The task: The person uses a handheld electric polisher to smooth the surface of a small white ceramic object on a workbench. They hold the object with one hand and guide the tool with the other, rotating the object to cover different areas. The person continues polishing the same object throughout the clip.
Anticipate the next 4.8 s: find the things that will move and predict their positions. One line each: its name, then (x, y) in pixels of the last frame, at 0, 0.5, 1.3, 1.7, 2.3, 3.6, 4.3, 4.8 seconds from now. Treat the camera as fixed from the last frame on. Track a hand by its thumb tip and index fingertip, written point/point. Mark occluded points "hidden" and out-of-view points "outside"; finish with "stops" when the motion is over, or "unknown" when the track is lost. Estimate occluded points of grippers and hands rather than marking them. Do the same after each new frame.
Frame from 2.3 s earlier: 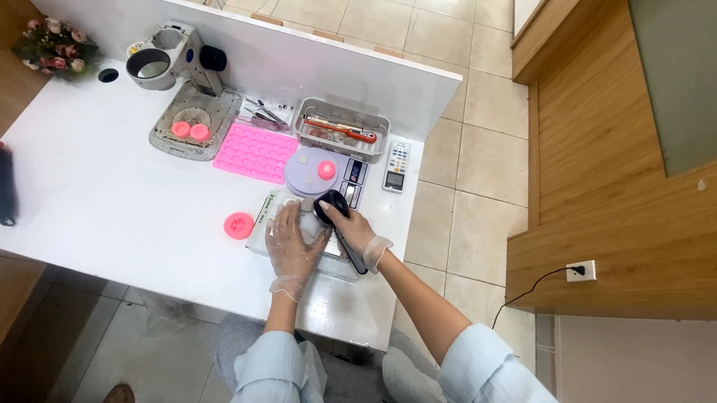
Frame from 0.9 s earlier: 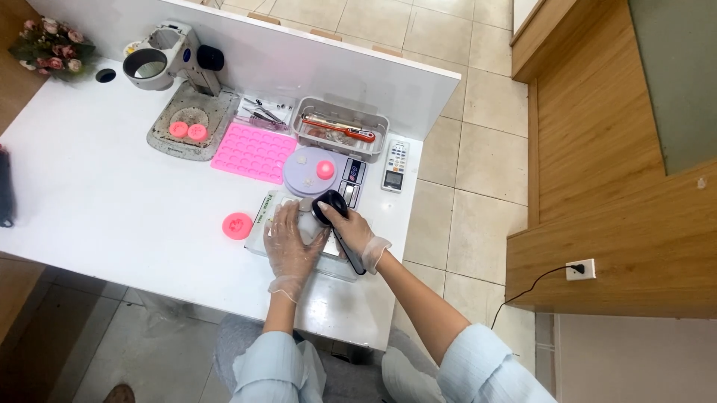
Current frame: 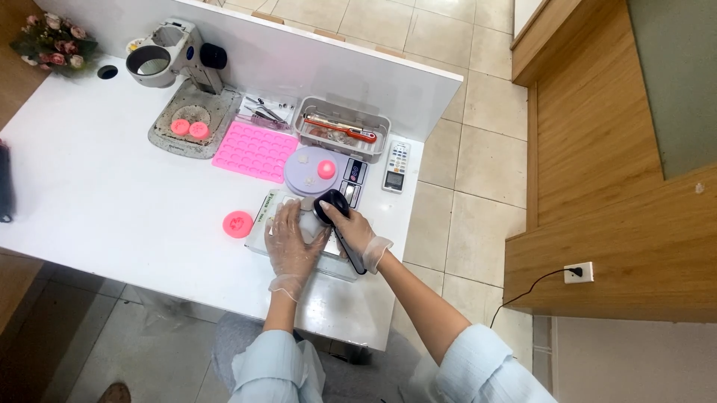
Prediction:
black handheld electric polisher: (335, 222) (336, 222) (348, 222) (344, 223) (342, 227) (350, 225) (345, 229) (338, 231)
right hand: (326, 204)/(330, 225) (324, 204)/(329, 225) (335, 193)/(342, 225) (333, 195)/(340, 230) (330, 201)/(337, 230) (339, 191)/(345, 229) (339, 194)/(340, 230) (328, 202)/(331, 226)

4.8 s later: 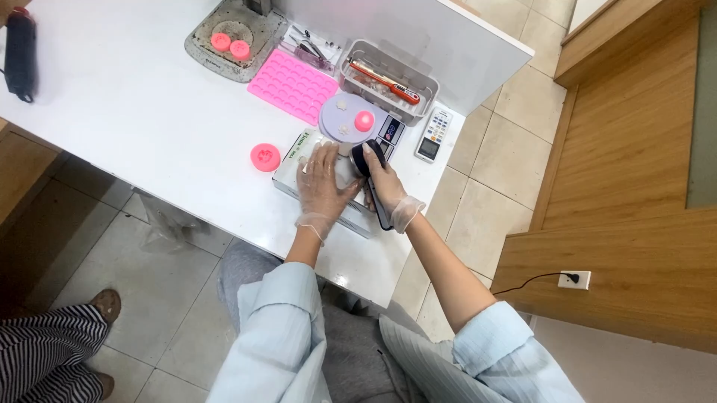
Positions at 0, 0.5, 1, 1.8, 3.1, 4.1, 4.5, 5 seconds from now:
right hand: (368, 147)/(362, 174) (363, 149)/(359, 170) (364, 148)/(359, 168) (362, 150)/(364, 164) (360, 153)/(366, 157) (365, 154)/(363, 165) (365, 152)/(361, 165) (362, 154)/(365, 159)

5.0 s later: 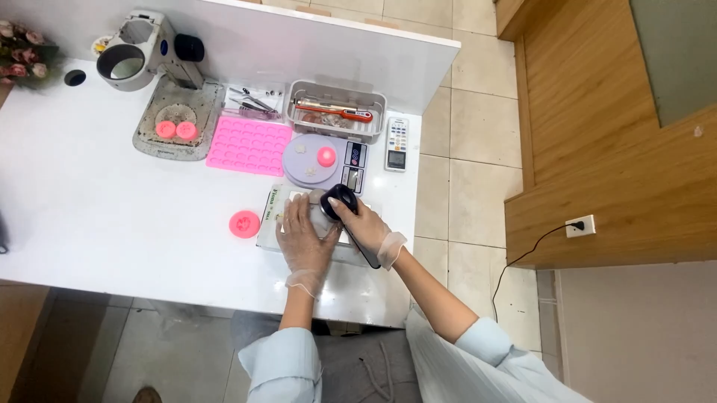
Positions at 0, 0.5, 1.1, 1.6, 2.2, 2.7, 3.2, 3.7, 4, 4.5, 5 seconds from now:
black handheld electric polisher: (345, 218) (344, 218) (360, 223) (365, 218) (360, 218) (355, 221) (350, 221) stops
right hand: (333, 201)/(340, 200) (335, 199)/(337, 206) (350, 195)/(353, 227) (361, 185)/(353, 219) (350, 190)/(355, 224) (346, 192)/(351, 224) (336, 199)/(336, 211) stops

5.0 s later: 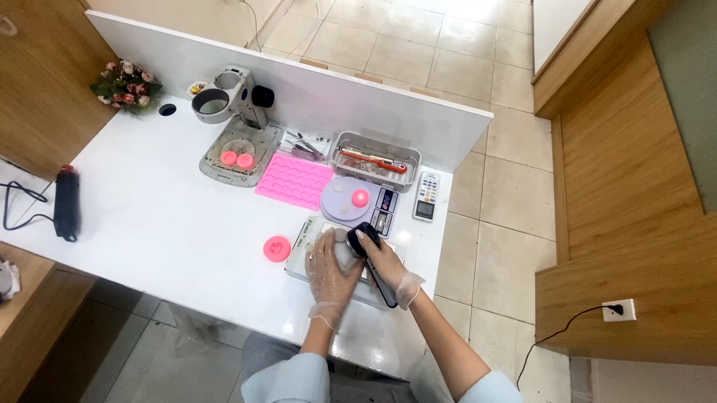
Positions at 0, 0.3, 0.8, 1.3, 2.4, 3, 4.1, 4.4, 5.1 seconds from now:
right hand: (362, 233)/(360, 245) (361, 234)/(360, 244) (363, 233)/(360, 249) (364, 233)/(361, 251) (363, 232)/(361, 251) (364, 233)/(359, 251) (357, 237)/(357, 244) (358, 237)/(358, 243) (349, 246)/(357, 242)

